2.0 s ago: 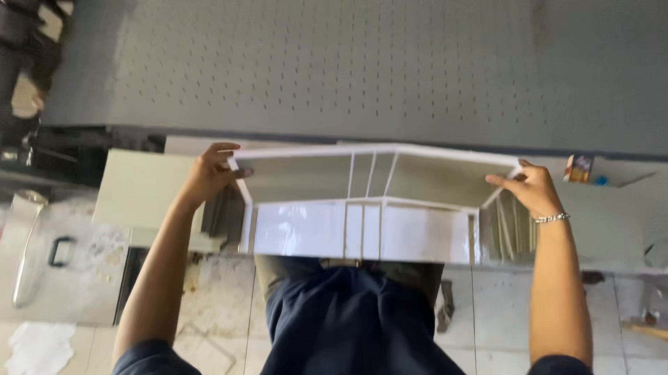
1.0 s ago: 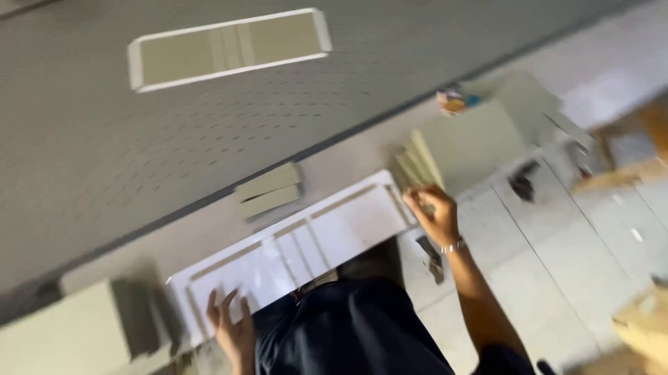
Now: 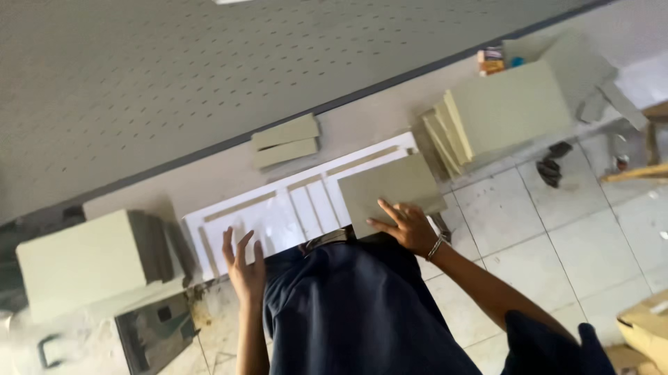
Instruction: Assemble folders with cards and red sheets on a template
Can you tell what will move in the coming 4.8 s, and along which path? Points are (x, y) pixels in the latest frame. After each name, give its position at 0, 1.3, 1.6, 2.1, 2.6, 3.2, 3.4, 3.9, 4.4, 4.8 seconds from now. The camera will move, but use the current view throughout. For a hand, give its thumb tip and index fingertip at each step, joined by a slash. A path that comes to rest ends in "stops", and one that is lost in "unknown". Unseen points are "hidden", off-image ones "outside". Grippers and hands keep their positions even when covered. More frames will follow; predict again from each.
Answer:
large grey card: (391, 194) (373, 190) stops
large grey card: (81, 264) (70, 275) (201, 249) (249, 240) stops
narrow grey card strip: (287, 153) (287, 153) (287, 153) (287, 153) (287, 153) (288, 150) (290, 150) (276, 191) (300, 214) (300, 213)
narrow grey card strip: (285, 132) (285, 132) (285, 132) (285, 132) (285, 132) (283, 132) (285, 132) (304, 162) (329, 213) (321, 205)
left hand: (257, 243)/(252, 233) (86, 296)/(76, 274) (231, 271)/(229, 249) (274, 262)/(280, 248) (285, 230)/(277, 223) (264, 170)/(269, 148) (265, 167)/(267, 146) (283, 225)/(266, 190) (320, 241)/(306, 214) (319, 238)/(306, 212)
right hand: (385, 221)/(369, 222) (369, 229)/(355, 216) (359, 233)/(348, 219) (359, 234)/(349, 217) (343, 209)/(335, 195) (307, 137)/(299, 124) (306, 139)/(299, 124) (328, 164)/(327, 158) (334, 238)/(336, 215) (324, 227)/(327, 206)

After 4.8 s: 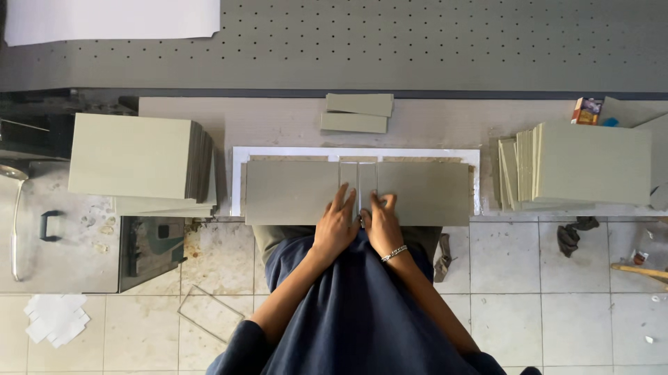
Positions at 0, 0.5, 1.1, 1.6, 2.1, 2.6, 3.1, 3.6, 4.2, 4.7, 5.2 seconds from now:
red sheet with white back: (113, 19) (113, 19) (113, 19) (113, 19) (113, 19) (113, 19) (113, 19) outside outside (370, 185) (369, 198)
left hand: (358, 221)/(354, 192) (355, 215)/(356, 191) (350, 213)/(349, 185) (350, 198)/(349, 184) (353, 187)/(352, 160) (308, 176)/(283, 147) (307, 177)/(279, 148) (276, 156)/(274, 164) (302, 89)/(295, 86) (230, 177)/(243, 164) (229, 186)/(242, 171)
right hand: (363, 212)/(372, 193) (363, 207)/(371, 193) (368, 197)/(370, 167) (363, 196)/(368, 168) (373, 191)/(394, 160) (406, 189)/(444, 151) (410, 76)/(422, 33) (401, 26)/(386, 17) outside (488, 173)/(485, 157) (473, 186)/(473, 176)

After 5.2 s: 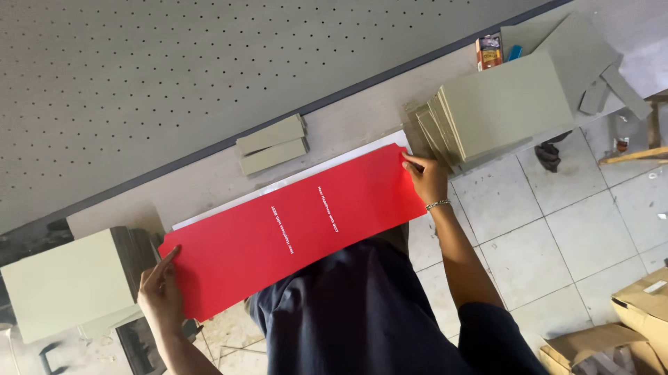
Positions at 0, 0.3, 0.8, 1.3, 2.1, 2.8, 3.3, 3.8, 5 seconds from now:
left hand: (167, 269)/(174, 250) (163, 280)/(174, 251) (178, 268)/(178, 246) (188, 265)/(183, 233) (191, 261)/(185, 230) (185, 255)/(175, 228) (223, 230)/(192, 219) (215, 232)/(195, 219) (306, 261)/(297, 230)
right hand: (405, 164)/(402, 154) (403, 164)/(401, 154) (402, 164)/(401, 153) (402, 160)/(404, 148) (401, 161)/(402, 150) (400, 161)/(401, 152) (386, 165)/(389, 149) (300, 207)/(292, 184) (346, 223)/(341, 177)

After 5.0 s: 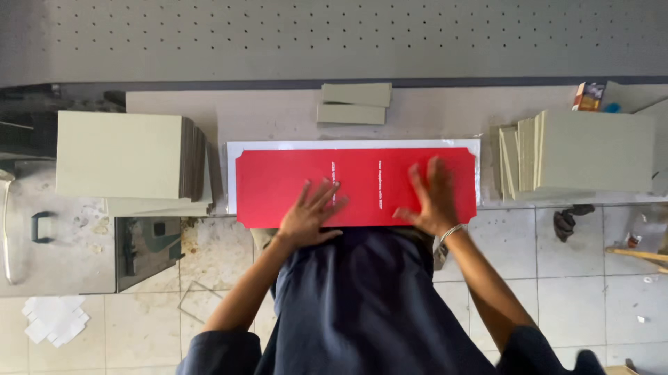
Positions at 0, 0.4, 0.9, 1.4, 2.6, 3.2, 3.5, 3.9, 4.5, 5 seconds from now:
large grey card: hidden hidden (447, 131) outside outside hidden hidden hidden hidden hidden
large grey card: hidden hidden (279, 130) outside stops
narrow grey card strip: hidden hidden (350, 133) outside outside hidden hidden hidden hidden hidden
narrow grey card strip: hidden hidden (371, 133) outside outside hidden hidden hidden hidden hidden
red sheet with white back: (356, 186) (356, 186) (362, 123) (435, 5) stops
large grey card: (597, 151) (597, 151) (597, 151) (597, 151) (603, 157) (435, 191) (427, 187) (426, 189) (420, 185) (417, 186)
large grey card: (119, 154) (119, 154) (119, 154) (119, 154) (119, 154) (119, 154) (119, 154) (119, 154) (113, 156) (205, 179)
left hand: (343, 232)/(349, 200) (342, 216)/(361, 211) (227, 135)/(220, 112) (286, 28)/outside (306, 198)/(294, 176) (310, 193)/(300, 173) (310, 193)/(298, 172) (284, 192)/(278, 170) (140, 206)/(128, 173) (244, 203)/(252, 178)
right hand: (395, 212)/(411, 167) (383, 220)/(363, 201) (497, 134)/(506, 123) (480, 13)/(485, 11) (611, 203)/(601, 170) (430, 221)/(410, 214) (423, 215)/(404, 208) (414, 218)/(401, 210) (403, 224)/(399, 206) (401, 220)/(400, 204)

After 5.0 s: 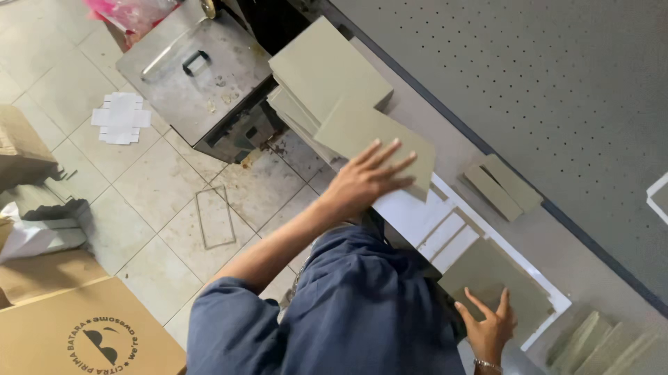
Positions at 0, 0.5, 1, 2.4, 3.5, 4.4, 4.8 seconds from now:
large grey card: (376, 146) (391, 199) (398, 193) stops
narrow grey card strip: (493, 193) (493, 193) (493, 193) (493, 185) (439, 235) (433, 234) (427, 237)
narrow grey card strip: (512, 182) (512, 182) (512, 182) (548, 194) (455, 247) (447, 246) (442, 250)
left hand: (389, 188)/(417, 179) (386, 240)/(401, 239) (399, 243)/(414, 225) (476, 178)/(494, 167) (446, 255)/(458, 232) (441, 237)/(456, 228) (444, 232)/(457, 227)
right hand: (458, 305)/(468, 292) (457, 299)/(468, 289) (461, 288)/(471, 291) (538, 214)/(558, 211) (438, 264)/(459, 256) (440, 253)/(451, 252) (462, 241)/(481, 229)

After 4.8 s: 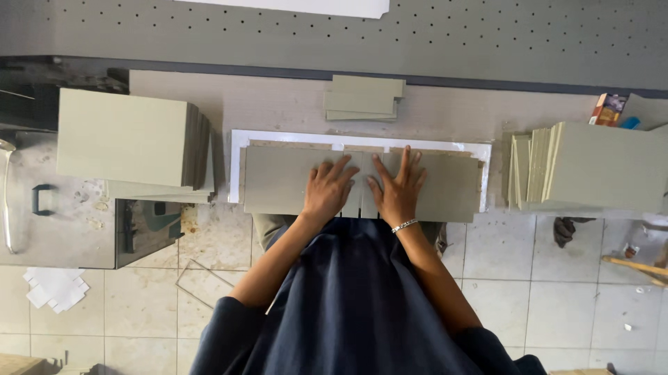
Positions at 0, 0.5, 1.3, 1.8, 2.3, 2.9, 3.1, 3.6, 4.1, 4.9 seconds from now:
red sheet with white back: (292, 6) (292, 6) (292, 6) outside (546, 85) (429, 209) (380, 203) (383, 201) (381, 197) (339, 197)
left hand: (350, 182)/(357, 170) (311, 163)/(291, 138) (310, 166)/(281, 138) (319, 155)/(307, 118) (338, 61)/(336, 44) (218, 142)/(174, 110) (210, 171)/(217, 158) (231, 177)/(241, 159) (235, 175)/(242, 158) (242, 173)/(247, 150)
right hand: (369, 179)/(374, 157) (412, 176)/(462, 153) (451, 46)/(486, 4) (438, 41)/(431, 35) (591, 63)/(600, 68) (571, 141)/(582, 122) (485, 173)/(487, 159) (476, 177)/(477, 169) (475, 180)/(478, 168) (476, 178)/(483, 167)

